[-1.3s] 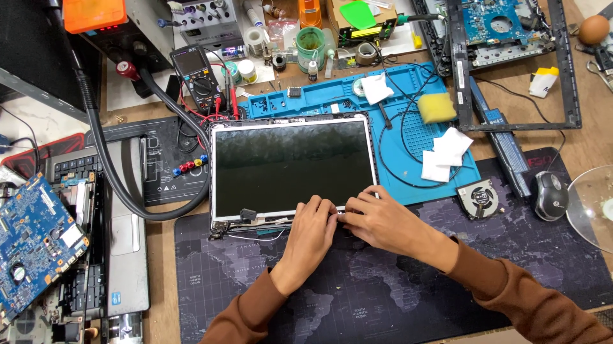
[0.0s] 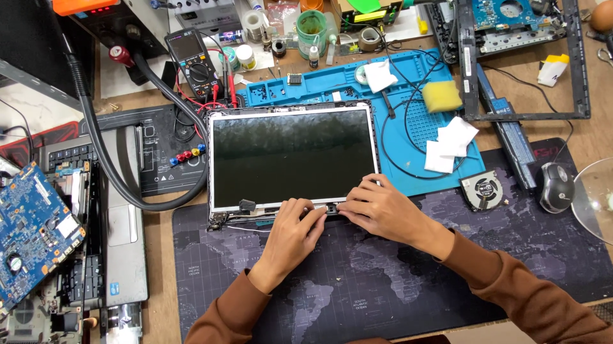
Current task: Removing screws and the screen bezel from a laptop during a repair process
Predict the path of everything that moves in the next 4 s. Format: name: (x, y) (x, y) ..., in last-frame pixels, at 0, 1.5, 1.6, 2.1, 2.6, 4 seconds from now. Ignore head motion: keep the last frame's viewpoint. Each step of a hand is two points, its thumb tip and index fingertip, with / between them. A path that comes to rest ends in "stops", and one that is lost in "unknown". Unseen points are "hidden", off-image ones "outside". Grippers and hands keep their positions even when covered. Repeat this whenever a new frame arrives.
black plastic screen bezel: (523, 50) (523, 50) (523, 50) (523, 50) (523, 50) (557, 31)
left hand: (324, 214)/(325, 212) (330, 215)/(330, 204) (331, 217)/(331, 203) (345, 201)/(347, 190) (443, 144)/(450, 135) (514, 65)/(509, 46)
right hand: (342, 209)/(345, 211) (350, 214)/(339, 216) (347, 216)/(339, 215) (356, 194)/(350, 191) (487, 75)/(494, 60) (605, 57)/outside

